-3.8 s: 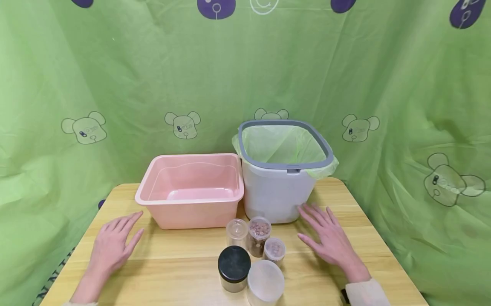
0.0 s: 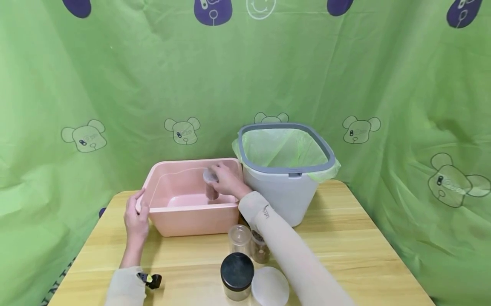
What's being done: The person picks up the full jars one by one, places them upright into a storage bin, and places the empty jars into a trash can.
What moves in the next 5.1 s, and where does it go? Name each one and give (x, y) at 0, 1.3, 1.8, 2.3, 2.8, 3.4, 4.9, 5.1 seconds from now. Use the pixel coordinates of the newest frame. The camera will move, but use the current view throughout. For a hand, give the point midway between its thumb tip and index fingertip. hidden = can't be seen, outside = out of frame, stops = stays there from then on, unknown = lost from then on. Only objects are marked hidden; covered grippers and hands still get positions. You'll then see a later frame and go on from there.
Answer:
clear jar of mixed brown pieces: (259, 247) (259, 247) (259, 247) (259, 247) (259, 247) (265, 243) (256, 218) (246, 213)
right hand: (222, 174) (221, 187) (218, 180) (220, 195) (264, 218) (269, 232) (262, 210) (251, 204)

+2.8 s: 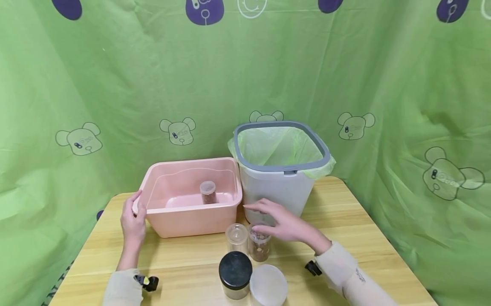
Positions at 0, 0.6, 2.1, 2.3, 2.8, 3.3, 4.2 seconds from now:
clear jar of mixed brown pieces: (260, 243) (260, 241) (249, 216) (239, 211) (212, 184) (201, 183) (205, 195)
right hand: (260, 216) (266, 231) (257, 208) (246, 202) (219, 176) (209, 171) (214, 193)

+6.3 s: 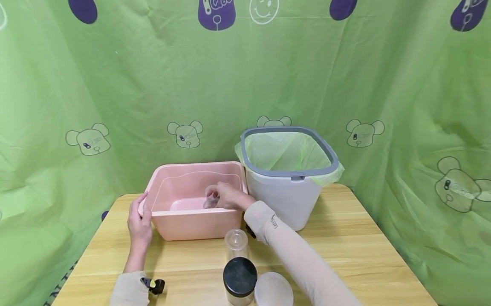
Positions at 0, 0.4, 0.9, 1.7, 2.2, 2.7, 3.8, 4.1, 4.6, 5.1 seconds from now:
left hand: (160, 197) (160, 197) (160, 198) (160, 198) (165, 199) (213, 213) (259, 277) stops
right hand: (223, 203) (220, 198) (227, 196) (248, 210) (247, 211) (267, 190) (307, 168) stops

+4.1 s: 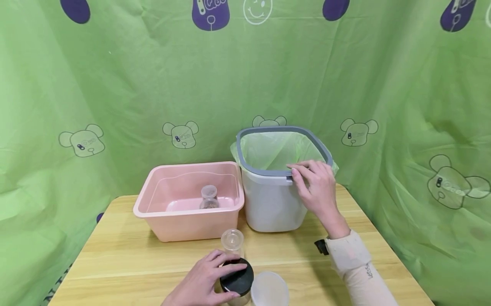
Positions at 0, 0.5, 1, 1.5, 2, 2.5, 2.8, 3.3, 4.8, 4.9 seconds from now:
empty jar with black lid: (237, 282) (237, 283) (236, 283) (230, 275) (221, 249) (213, 218) (209, 198) (209, 171) (256, 150) (259, 151)
left hand: (255, 278) (256, 278) (256, 277) (247, 264) (234, 240) (222, 212) (214, 193) (212, 166) (264, 144) (266, 145)

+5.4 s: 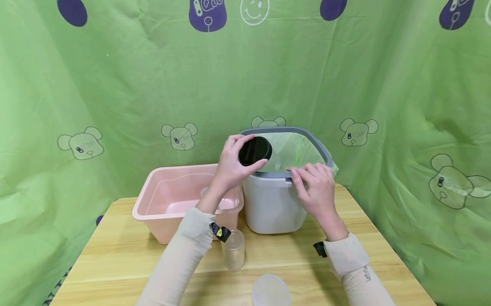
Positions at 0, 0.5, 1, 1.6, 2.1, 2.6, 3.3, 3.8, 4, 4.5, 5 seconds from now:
left hand: (271, 148) (275, 152) (276, 154) (275, 153) (274, 154) (263, 165) (256, 213) (252, 235) (253, 238) (253, 241) (252, 231)

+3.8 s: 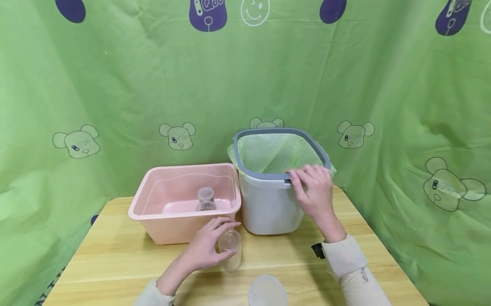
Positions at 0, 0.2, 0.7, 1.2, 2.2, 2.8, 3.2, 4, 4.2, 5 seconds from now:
tall empty clear jar: (231, 250) (231, 250) (230, 250) (231, 244) (226, 225) (214, 196) (210, 182) (240, 149) (247, 149) (255, 157)
left hand: (250, 236) (251, 239) (250, 241) (250, 231) (234, 208) (211, 185) (202, 169) (234, 137) (243, 138) (259, 146)

